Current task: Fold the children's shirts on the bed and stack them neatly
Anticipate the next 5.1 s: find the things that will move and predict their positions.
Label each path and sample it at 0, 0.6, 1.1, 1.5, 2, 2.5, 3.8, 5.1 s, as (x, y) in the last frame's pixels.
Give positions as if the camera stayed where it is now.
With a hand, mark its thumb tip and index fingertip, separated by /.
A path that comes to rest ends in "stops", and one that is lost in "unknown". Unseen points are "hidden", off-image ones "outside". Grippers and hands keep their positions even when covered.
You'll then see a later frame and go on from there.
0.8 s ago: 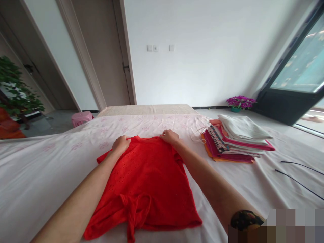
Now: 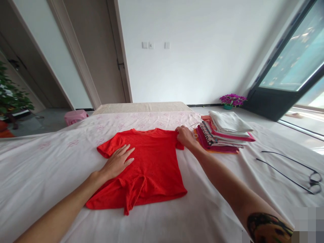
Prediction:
red child's T-shirt: (147, 165) (142, 164) (143, 169) (142, 164) (142, 162) (142, 165) (145, 172) (144, 172)
left hand: (133, 159)/(135, 149) (98, 196)/(104, 186) (105, 212)/(120, 194) (132, 193)/(136, 194) (129, 177)/(130, 176) (128, 192)/(134, 181) (117, 219)/(122, 217) (132, 222)/(137, 209)
right hand: (179, 137)/(174, 133) (183, 196)/(170, 194) (181, 193)/(170, 191) (145, 195)/(145, 192) (135, 192)/(139, 192) (171, 203)/(165, 196) (176, 212)/(168, 214) (166, 207)/(158, 208)

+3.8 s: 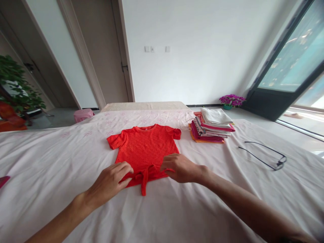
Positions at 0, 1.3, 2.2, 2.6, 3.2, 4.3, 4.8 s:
red child's T-shirt: (147, 148) (146, 149) (146, 151) (147, 148) (144, 155) (146, 158) (148, 158)
left hand: (128, 177)/(131, 176) (138, 180)/(141, 173) (142, 178)/(139, 180) (145, 184)/(148, 166) (113, 138)/(114, 137) (131, 130)/(132, 130) (142, 135)/(138, 129)
right hand: (168, 172)/(163, 174) (161, 171)/(156, 171) (169, 170)/(167, 176) (157, 181)/(152, 163) (155, 141)/(154, 141) (158, 138)/(157, 132) (172, 127)/(171, 126)

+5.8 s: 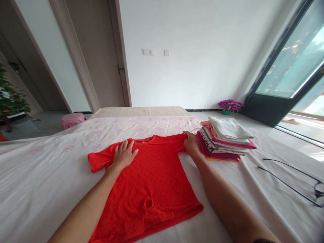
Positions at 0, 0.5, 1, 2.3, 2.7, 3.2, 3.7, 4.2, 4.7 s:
left hand: (137, 150)/(132, 141) (137, 150)/(132, 142) (137, 150)/(132, 141) (110, 151)/(106, 145) (119, 157)/(116, 147) (137, 194)/(133, 174) (131, 197)/(131, 177) (134, 204)/(140, 182) unknown
right hand: (186, 141)/(183, 134) (161, 135)/(161, 132) (149, 135)/(150, 136) (155, 143)/(160, 135) (165, 146)/(168, 138) (147, 186)/(150, 166) (158, 161)/(158, 154) (136, 147)/(138, 141) (140, 148)/(142, 140)

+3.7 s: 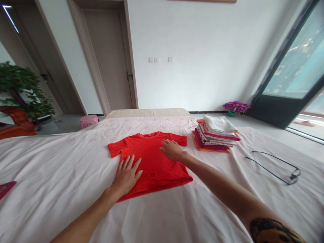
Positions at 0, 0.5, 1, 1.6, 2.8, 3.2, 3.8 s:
red child's T-shirt: (150, 161) (149, 161) (151, 163) (150, 162) (149, 164) (148, 165) (159, 162)
left hand: (141, 171)/(140, 159) (143, 175)/(147, 162) unknown
right hand: (161, 148)/(161, 145) (144, 139)/(145, 135) (147, 140)/(148, 135) (152, 149)/(154, 141) (131, 139)/(131, 140) unknown

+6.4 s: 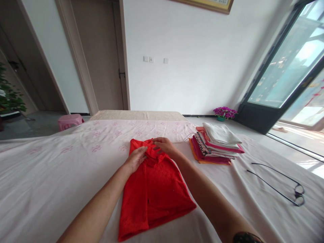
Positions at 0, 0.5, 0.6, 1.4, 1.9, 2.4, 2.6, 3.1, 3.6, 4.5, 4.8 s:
red child's T-shirt: (153, 184) (152, 184) (152, 185) (146, 184) (146, 185) (145, 184) (146, 178) (144, 177) (145, 187) (145, 175) (145, 172)
right hand: (154, 143)/(151, 142) (177, 180)/(174, 165) (178, 180)/(172, 166) (161, 177)/(154, 173) (146, 152)/(147, 144) (154, 190)/(152, 175) (158, 193)/(151, 177) (154, 198)/(146, 188) (178, 202)/(165, 201) (165, 180)/(162, 180) (162, 170)/(160, 172)

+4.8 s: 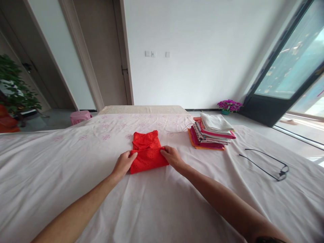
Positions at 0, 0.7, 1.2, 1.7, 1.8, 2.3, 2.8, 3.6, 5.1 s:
red child's T-shirt: (147, 153) (147, 152) (144, 159) (144, 154) (144, 151) (144, 149) (144, 150) (144, 150) (217, 118)
left hand: (139, 153)/(138, 157) (133, 171)/(141, 165) (130, 162)/(132, 163) (132, 154)/(133, 156) (133, 146)/(133, 150) (132, 141)/(129, 140) (144, 148)/(144, 141) (118, 147)/(116, 141) (123, 148)/(123, 147)
right hand: (162, 152)/(160, 154) (166, 168)/(155, 160) (161, 180)/(156, 165) (159, 148)/(157, 151) (158, 142)/(156, 145) (156, 139)/(158, 134) (145, 149)/(142, 147) (141, 142)/(141, 141) (223, 115)/(222, 116)

